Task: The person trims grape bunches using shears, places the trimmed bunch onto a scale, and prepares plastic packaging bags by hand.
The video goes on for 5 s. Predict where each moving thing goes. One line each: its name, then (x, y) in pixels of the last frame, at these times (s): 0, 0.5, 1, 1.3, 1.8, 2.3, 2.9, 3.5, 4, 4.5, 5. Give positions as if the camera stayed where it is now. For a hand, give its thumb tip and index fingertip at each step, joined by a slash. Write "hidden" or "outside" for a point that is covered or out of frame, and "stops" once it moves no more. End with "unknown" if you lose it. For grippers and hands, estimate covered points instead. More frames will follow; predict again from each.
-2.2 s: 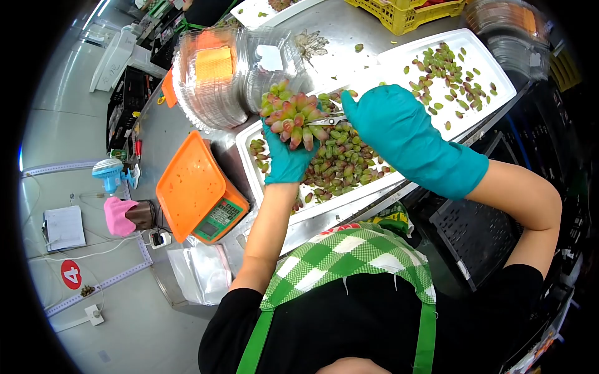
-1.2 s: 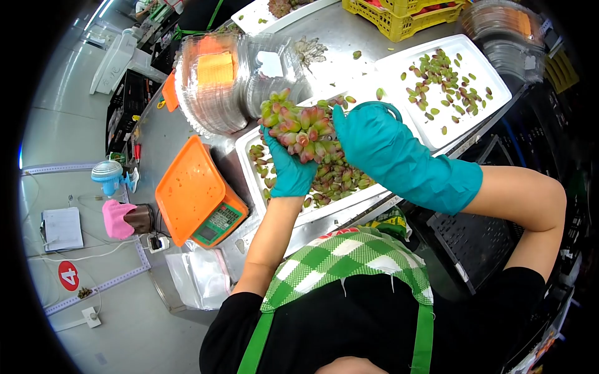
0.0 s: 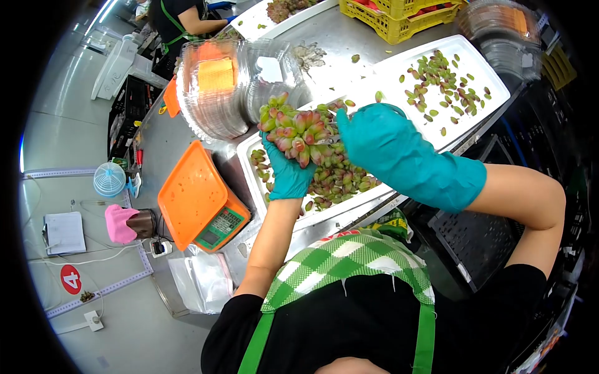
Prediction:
green and purple grape bunch: (295, 131) (280, 131) (269, 133) (266, 143) (294, 159) (298, 162) (307, 163) (320, 160) (327, 168) (297, 162) (304, 156)
yellow-handled scissors: hidden (368, 147) (359, 160) (356, 165) (332, 146) (339, 141) (348, 140) (342, 129) (326, 140) (355, 147) (347, 161)
left hand: (271, 128)/(293, 113) (267, 130)/(282, 117) (234, 137)/(268, 110) (238, 140)/(280, 114) (256, 144)/(292, 125) (264, 144)/(292, 118) (270, 140)/(300, 118) (280, 146)/(322, 133) (280, 158)/(331, 140) (280, 144)/(277, 120) (258, 147)/(293, 120)
right hand: (367, 135)/(344, 110) (390, 150)/(379, 134) (370, 165)/(358, 141) (366, 170)/(349, 145) (347, 152)/(326, 122) (361, 141)/(334, 113) (369, 138)/(341, 114) (374, 115)/(346, 96) (352, 127)/(323, 109) (353, 156)/(344, 129) (347, 169)/(335, 132)

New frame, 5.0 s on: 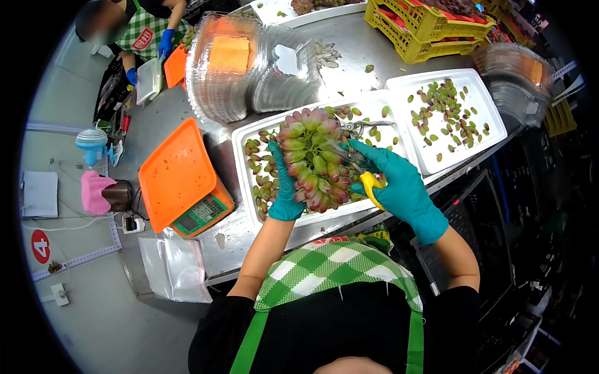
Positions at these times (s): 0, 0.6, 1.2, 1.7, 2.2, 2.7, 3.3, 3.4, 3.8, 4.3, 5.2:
green and purple grape bunch: (315, 159) (330, 153) (317, 163) (296, 162) (315, 166) (310, 161) (322, 167) (323, 167) (325, 168) (308, 164) (297, 152)
yellow-handled scissors: (362, 174) (371, 145) (356, 149) (366, 163) (359, 170) (360, 172) (359, 162) (358, 162) (358, 161) (364, 157) (358, 188)
left hand: (270, 141)/(309, 120) (296, 131)/(321, 124) unknown
right hand: (359, 182)/(357, 143) (354, 149)/(357, 131) (347, 149)/(330, 139) (347, 177)/(353, 142) (342, 183)/(351, 148) (360, 181)/(356, 149) (371, 171)/(358, 138) (368, 173)/(356, 140) (372, 165)/(360, 138) (358, 170)/(359, 138) (375, 188)/(365, 160)

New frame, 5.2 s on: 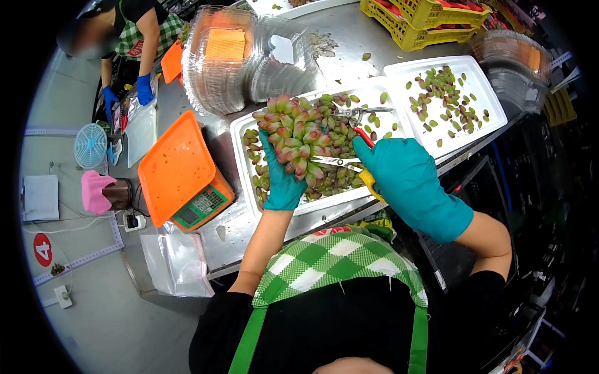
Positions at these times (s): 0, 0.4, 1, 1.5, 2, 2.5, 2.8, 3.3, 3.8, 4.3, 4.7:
green and purple grape bunch: (295, 137) (294, 137) (287, 137) (277, 133) (331, 137) (315, 148) (308, 152) (312, 151) (316, 152) (319, 154) (307, 155)
yellow-handled scissors: (358, 169) (343, 166) (370, 166) (376, 162) (359, 129) (344, 132) (342, 127) (354, 143) (349, 145) (352, 151) (353, 151)
left hand: (265, 133)/(292, 113) (260, 134)/(290, 113) (255, 136)/(281, 112) (240, 131)/(266, 102) (322, 123)/(307, 103) (278, 132)/(305, 121) (274, 143)/(304, 129) (272, 141)/(306, 127) (278, 141)/(309, 129) (281, 144)/(311, 133) (274, 145)/(307, 133)
right hand: (375, 170)/(363, 141) (377, 163)/(364, 141) (384, 174)/(376, 152) (372, 177)/(375, 152) (350, 132)/(345, 117) (339, 134)/(324, 128) (336, 141)/(334, 112) (387, 133)/(351, 113) (380, 135)/(346, 116) (382, 148)/(349, 125) (372, 161)/(344, 130)

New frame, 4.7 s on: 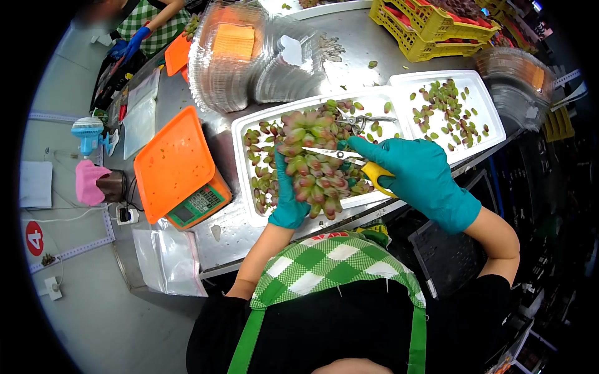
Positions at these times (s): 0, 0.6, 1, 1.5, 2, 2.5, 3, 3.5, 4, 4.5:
green and purple grape bunch: (313, 162) (289, 148) (298, 151) (310, 158) (315, 162) (312, 162) (309, 159) (314, 166) (315, 169) (321, 174)
yellow-handled scissors: (362, 164) (365, 174) (367, 177) (367, 176) (361, 179) (364, 173) (376, 181) hidden hidden hidden
left hand: (280, 149)/(314, 139) (255, 143)/(287, 121) (266, 143)/(298, 128) (275, 148)/(307, 137) (283, 150)/(313, 141) (285, 153)/(317, 143) (282, 150)/(315, 140) (280, 152)/(309, 143) (279, 158)/(310, 147) (281, 156)/(314, 149)
right hand: (380, 174)/(356, 142) (365, 184)/(359, 152) (383, 184)/(367, 153) (380, 180)/(367, 154) (370, 186)/(362, 159) (368, 187)/(352, 184) (394, 182)/(386, 168) (372, 172)/(365, 156) (373, 168)/(370, 159) (371, 182)/(369, 173)

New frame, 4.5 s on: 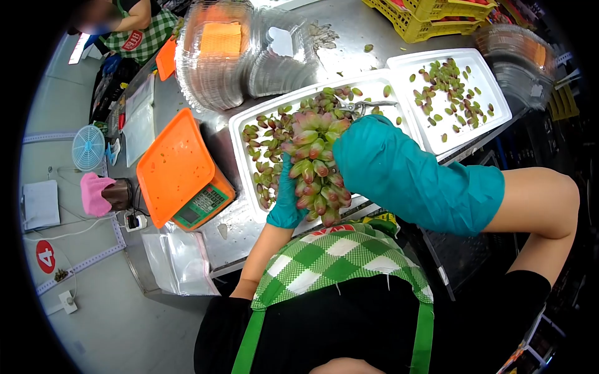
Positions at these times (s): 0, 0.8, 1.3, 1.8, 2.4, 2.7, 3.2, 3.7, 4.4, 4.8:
green and purple grape bunch: (317, 166) (322, 167) (323, 165) (296, 154) (302, 155) (302, 155) (301, 155) (313, 149) (336, 138) (300, 146)
yellow-handled scissors: hidden hidden (351, 175) (378, 174) (350, 173) (350, 173) (354, 173) (366, 173) (374, 134) (333, 120)
left hand: (275, 152)/(308, 141) (287, 151)/(320, 142) (288, 148)/(320, 140) (261, 147)/(296, 131) (268, 153)/(301, 135) unknown
right hand: (369, 173)/(366, 163) (371, 174)/(370, 166) (380, 162)/(368, 148) (398, 177)/(378, 151) (381, 178)/(369, 158) (378, 178)/(370, 161) (377, 175)/(362, 154) (368, 183)/(361, 152) (360, 127)/(337, 112) (321, 128)/(309, 117)

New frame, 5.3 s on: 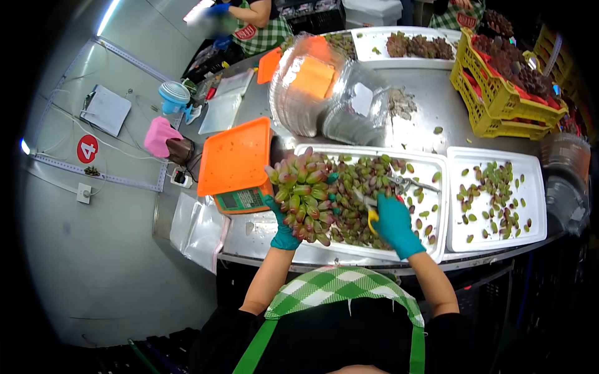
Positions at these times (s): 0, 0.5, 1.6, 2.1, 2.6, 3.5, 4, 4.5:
green and purple grape bunch: (303, 194) (295, 169) (340, 189) (292, 185) (213, 165) (232, 155) stops
yellow-handled scissors: (370, 211) hidden (375, 228) (375, 228) (375, 228) (373, 224) (371, 221) (368, 222)
left hand: (270, 189)/(300, 160) (261, 182)/(289, 142) (296, 200)/(292, 170) (248, 182)/(282, 169) (187, 159)/(211, 147) (184, 183)/(195, 183) (272, 232)/(279, 233) (286, 236)/(292, 235)
right hand: (373, 218)/(381, 199) (325, 198)/(334, 169) (350, 188)/(329, 178) (295, 180)/(291, 179) (246, 197)/(254, 183) (321, 208)/(327, 197) (367, 233)/(382, 202) (373, 229)/(387, 209)

